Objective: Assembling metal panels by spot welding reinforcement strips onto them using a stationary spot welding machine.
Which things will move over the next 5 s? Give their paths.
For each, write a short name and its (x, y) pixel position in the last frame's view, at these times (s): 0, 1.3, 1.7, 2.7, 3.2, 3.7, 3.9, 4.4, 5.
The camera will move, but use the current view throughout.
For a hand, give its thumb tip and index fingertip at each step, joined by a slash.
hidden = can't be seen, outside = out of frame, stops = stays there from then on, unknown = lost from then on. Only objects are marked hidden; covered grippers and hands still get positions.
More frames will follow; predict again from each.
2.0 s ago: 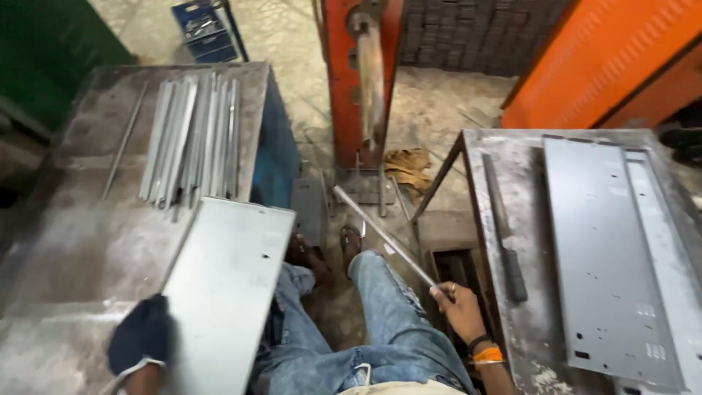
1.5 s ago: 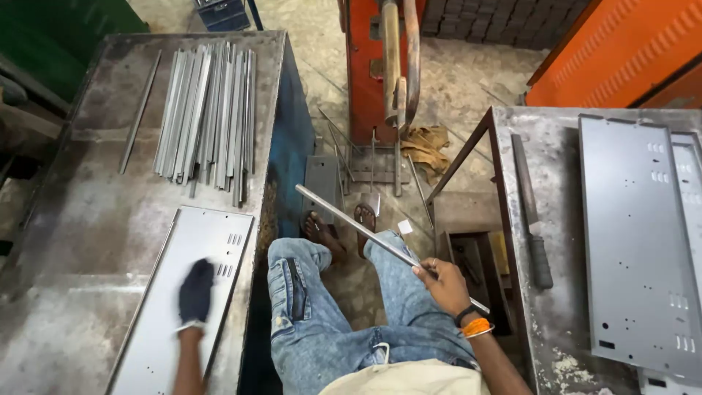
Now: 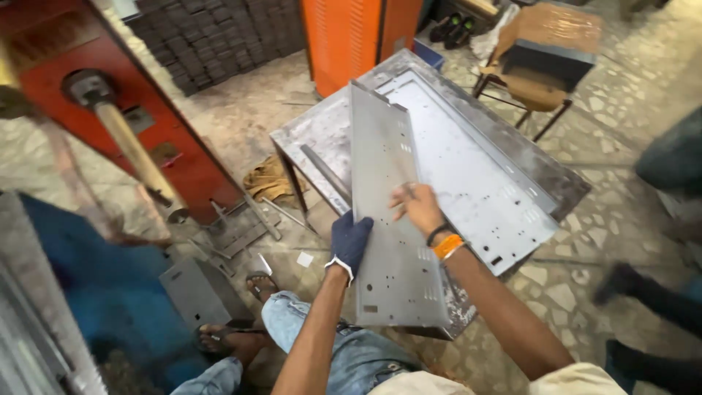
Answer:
grey vented metal panel: (393, 208) (237, 237) (164, 272) (126, 277) (138, 280) (166, 254) (173, 248) (167, 246) (176, 246)
long metal guide bar: (408, 189) (286, 123) (204, 148) (246, 142) (99, 220) (135, 181) (154, 173) (152, 175) (159, 171)
left hand: (369, 218)/(371, 211) (193, 306)/(199, 289) (120, 351)/(126, 326) (3, 365)/outside outside outside outside outside outside
right hand: (398, 187)/(396, 197) (297, 194)/(298, 184) (229, 224)/(228, 214) (300, 127)/(292, 115) (122, 205)/(102, 172) (149, 181)/(160, 171) (161, 179)/(173, 169) (168, 178)/(177, 166) (176, 176)/(183, 166)

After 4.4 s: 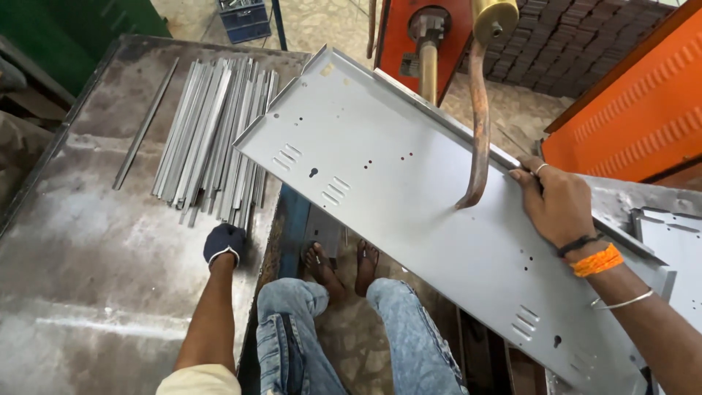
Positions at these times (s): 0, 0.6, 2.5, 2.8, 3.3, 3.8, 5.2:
grey vented metal panel: (433, 208) (439, 214) (440, 227) (444, 232) (455, 233) (437, 230) (439, 233)
long metal guide bar: (499, 156) (506, 157) (462, 147) (460, 151) (481, 155) (460, 156) (464, 155)
thin metal reinforcement strip: hidden (244, 163) (278, 196) (435, 186) (479, 163) (459, 162) (463, 162)
left hand: (242, 228)/(236, 233) (239, 228)/(232, 236) (65, 222)/(84, 213) (312, 189)/(308, 177) (349, 156)/(337, 154) (294, 147)/(300, 143) (316, 148)/(313, 142)
right hand: (516, 171)/(523, 165) (521, 174)/(527, 168) (483, 151)/(492, 146) (483, 154)/(482, 149) (487, 149)/(485, 148) (484, 161)/(476, 148) (489, 163)/(497, 162)

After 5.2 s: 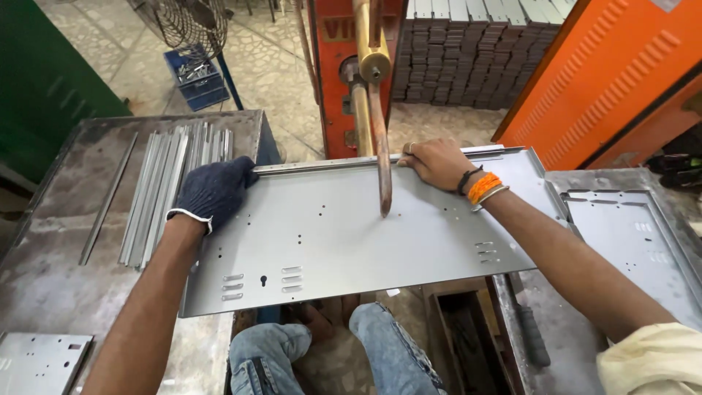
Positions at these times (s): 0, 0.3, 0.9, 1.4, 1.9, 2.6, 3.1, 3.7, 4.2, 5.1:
grey vented metal panel: (373, 230) (370, 232) (384, 286) (433, 273) (452, 278) (523, 273) (505, 274) (334, 287) (309, 293) (283, 299)
long metal guide bar: (378, 160) (381, 161) (395, 203) (434, 195) (451, 200) (511, 200) (498, 200) (330, 209) (296, 214) (264, 218)
thin metal reinforcement strip: (378, 166) (381, 166) (395, 208) (433, 201) (451, 205) (511, 205) (497, 206) (329, 215) (295, 219) (264, 224)
left hand: (250, 176)/(249, 172) (252, 177)/(250, 174) (251, 226)/(256, 209) (303, 210)/(296, 207) (314, 217)/(316, 211) (365, 176)/(365, 150) (368, 182)/(368, 168) (212, 235)/(193, 223) (363, 214)/(359, 205) (332, 214)/(318, 213)
right hand: (401, 162)/(411, 162) (406, 162)/(413, 166) (421, 201)/(431, 201) (449, 202)/(474, 199) (468, 208)/(484, 203) (528, 202)/(547, 200) (511, 204)/(534, 206) (429, 203)/(440, 203) (408, 207)/(424, 208) (412, 203)/(416, 194)

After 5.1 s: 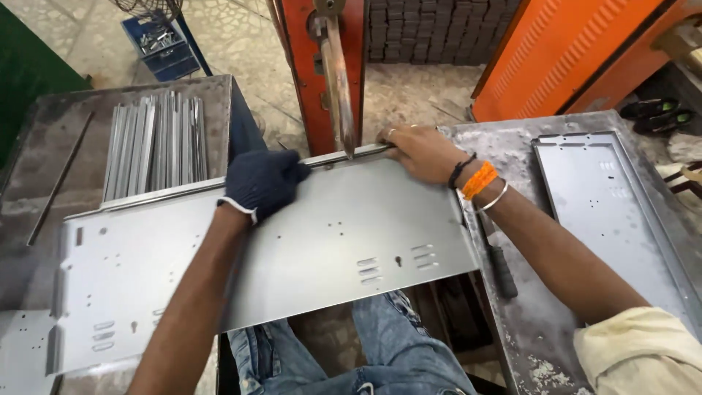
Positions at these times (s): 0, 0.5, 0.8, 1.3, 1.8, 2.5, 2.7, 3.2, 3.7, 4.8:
grey vented metal panel: (269, 255) (218, 276) (220, 277) (263, 301) (335, 356) (329, 368) (320, 371) (282, 381) outside (152, 357)
long metal guide bar: (241, 179) (203, 195) (204, 200) (242, 230) (309, 294) (335, 290) (354, 282) (407, 260) (345, 251) (571, 246)
thin metal reinforcement strip: (241, 184) (204, 201) (205, 204) (245, 237) (316, 299) (305, 311) (286, 319) (229, 355) outside hidden
left hand: (308, 169)/(294, 169) (264, 188)/(255, 182) (265, 190)/(250, 192) (293, 221)/(281, 222) (347, 289)/(341, 284) (344, 301)/(325, 290) (337, 297)/(324, 293) (279, 315)/(274, 311) (79, 381)/(76, 387) (447, 280)/(451, 272)
right hand: (388, 153)/(391, 144) (396, 161)/(380, 155) (396, 163)/(373, 135) (403, 182)/(382, 161) (431, 266)/(424, 250) (382, 285)/(380, 254) (334, 300)/(338, 277) (443, 249)/(452, 240) (413, 278)/(413, 285) (566, 254)/(576, 250)

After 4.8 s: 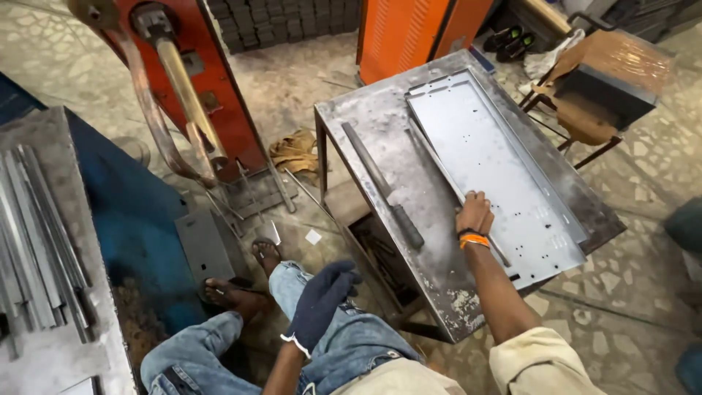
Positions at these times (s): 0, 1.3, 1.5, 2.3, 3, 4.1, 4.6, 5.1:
grey vented metal panel: (488, 176) (264, 183) (224, 209) (199, 197) (229, 173) (255, 166) (254, 165) (233, 177)
long metal guide bar: (461, 197) (333, 88) (283, 95) (316, 103) (190, 113) (224, 100) (224, 101) (210, 109)
thin metal reinforcement strip: hidden hidden hidden hidden hidden hidden (44, 247) outside
left hand: (347, 279)/(353, 267) (233, 272)/(217, 241) (187, 303)/(172, 275) outside/(1, 217) outside (82, 330)/(64, 335) (92, 328)/(92, 319) outside
right hand: (459, 206)/(466, 200) (342, 168)/(340, 174) (322, 175)/(325, 184) (360, 96)/(358, 81) (210, 103)/(227, 96) (241, 102)/(274, 102) (242, 102)/(267, 100) (223, 102)/(231, 98)

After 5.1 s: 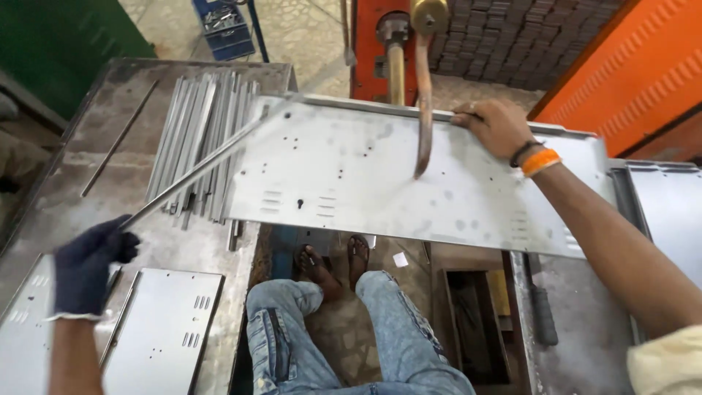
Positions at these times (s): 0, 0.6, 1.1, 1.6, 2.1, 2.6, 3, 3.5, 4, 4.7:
grey vented metal panel: (411, 178) (403, 186) (403, 183) (406, 182) (405, 179) (411, 180) (412, 187) (412, 191) (412, 242) (420, 248)
long metal guide bar: (439, 115) (419, 117) (407, 116) (409, 115) (407, 116) (413, 116) (418, 119) (417, 124) (424, 164) (433, 171)
thin metal reinforcement strip: (236, 140) (391, 153) (407, 124) (410, 121) (408, 121) (413, 121) (418, 125) (417, 130) (423, 170) (432, 178)
left hand: (116, 238)/(124, 223) (282, 146)/(268, 135) (270, 119)/(271, 121) (275, 122)/(267, 119) (273, 123)/(269, 118) (277, 122)/(273, 110) (282, 126)/(282, 120) (287, 124)/(277, 117) (272, 172)/(288, 155) (279, 184)/(292, 166)
right hand: (457, 115)/(460, 114) (437, 116)/(450, 115) (441, 123)/(445, 117) (442, 117)/(448, 113) (441, 119)/(443, 112) (441, 120)/(437, 109) (444, 121)/(441, 112) (433, 128)/(443, 126) (440, 165)/(449, 169) (449, 177)/(466, 178)

